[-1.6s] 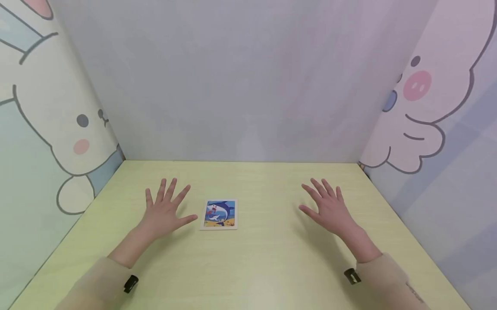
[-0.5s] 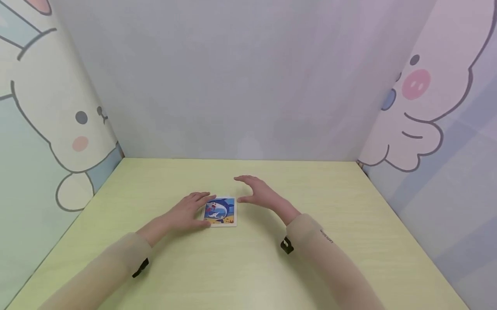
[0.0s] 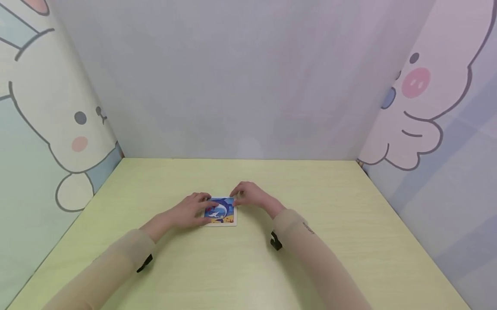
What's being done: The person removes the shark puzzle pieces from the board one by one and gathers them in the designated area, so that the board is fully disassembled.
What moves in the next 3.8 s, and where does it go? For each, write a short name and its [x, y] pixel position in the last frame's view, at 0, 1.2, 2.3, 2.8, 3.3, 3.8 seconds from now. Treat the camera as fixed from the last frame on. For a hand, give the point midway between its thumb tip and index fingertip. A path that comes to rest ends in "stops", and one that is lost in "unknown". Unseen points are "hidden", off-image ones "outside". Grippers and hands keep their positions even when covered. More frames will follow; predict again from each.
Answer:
light blue corner puzzle piece: [230, 201] [230, 201] [230, 198] [245, 193] [267, 189] [279, 193]
right hand: [230, 202] [230, 204] [231, 197] [247, 191] [270, 187] [282, 192]

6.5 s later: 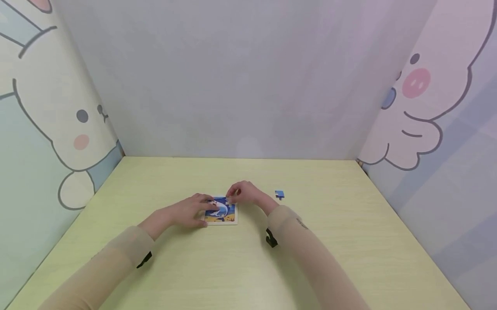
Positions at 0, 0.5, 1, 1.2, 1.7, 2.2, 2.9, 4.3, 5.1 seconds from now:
dark blue shark-fin puzzle piece: [221, 200] [221, 200] [221, 200] [221, 200] [221, 199] [221, 198] [227, 195] [262, 192] [262, 194]
left hand: [211, 219] [211, 219] [211, 219] [211, 219] [211, 218] [212, 219] [212, 219] [211, 216] [206, 209]
right hand: [226, 201] [227, 203] [226, 203] [226, 203] [226, 201] [224, 199] [230, 197] [265, 192] [259, 189]

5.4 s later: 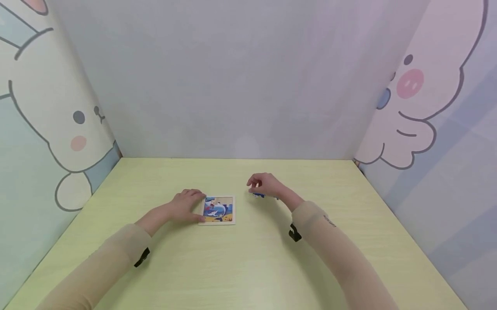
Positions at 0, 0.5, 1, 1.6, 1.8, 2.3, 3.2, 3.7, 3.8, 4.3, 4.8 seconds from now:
blue and white corner puzzle piece: [210, 201] [210, 201] [210, 201] [210, 201] [210, 201] [210, 200] [210, 200] [210, 199] [210, 199] [209, 199] [218, 194]
right hand: [248, 190] [226, 196] [214, 202] [210, 205] [211, 206] [211, 206] [211, 204] [210, 198] [210, 198] [210, 198] [219, 192]

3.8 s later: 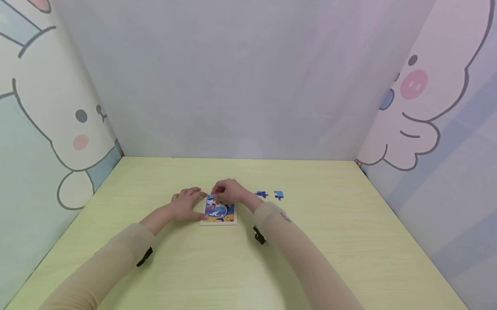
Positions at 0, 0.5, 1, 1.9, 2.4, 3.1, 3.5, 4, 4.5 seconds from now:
blue and white corner puzzle piece: [211, 199] [211, 199] [219, 194] [243, 192] stops
right hand: [212, 198] [212, 198] [220, 191] [246, 190] [246, 192] [236, 197] [231, 205] [229, 211] [229, 211]

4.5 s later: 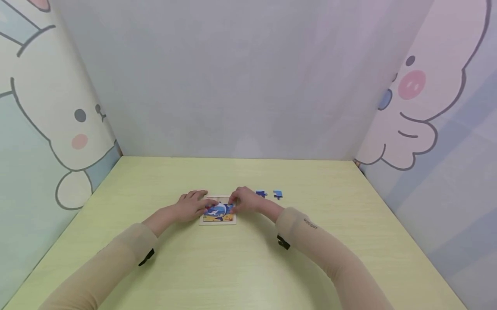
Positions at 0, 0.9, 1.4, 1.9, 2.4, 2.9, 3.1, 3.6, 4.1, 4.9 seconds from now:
blue shark-tail edge puzzle piece: [230, 208] [229, 207] [229, 207] [230, 208] [228, 207] [238, 204] [245, 202] [263, 202] [278, 208] [281, 208]
right hand: [228, 211] [228, 207] [229, 207] [229, 208] [229, 206] [239, 204] [247, 203] [267, 203] [283, 208] [278, 204]

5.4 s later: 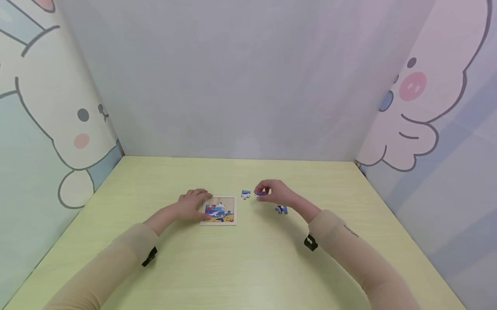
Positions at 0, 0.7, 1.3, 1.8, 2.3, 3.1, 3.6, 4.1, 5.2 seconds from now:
blue and white shark-belly puzzle piece: [220, 208] [220, 208] [220, 208] [220, 210] [220, 208] [224, 204] [242, 202] [259, 202] [262, 210]
right hand: [256, 198] [227, 204] [220, 210] [220, 211] [220, 209] [223, 201] [242, 198] [261, 200] [265, 203]

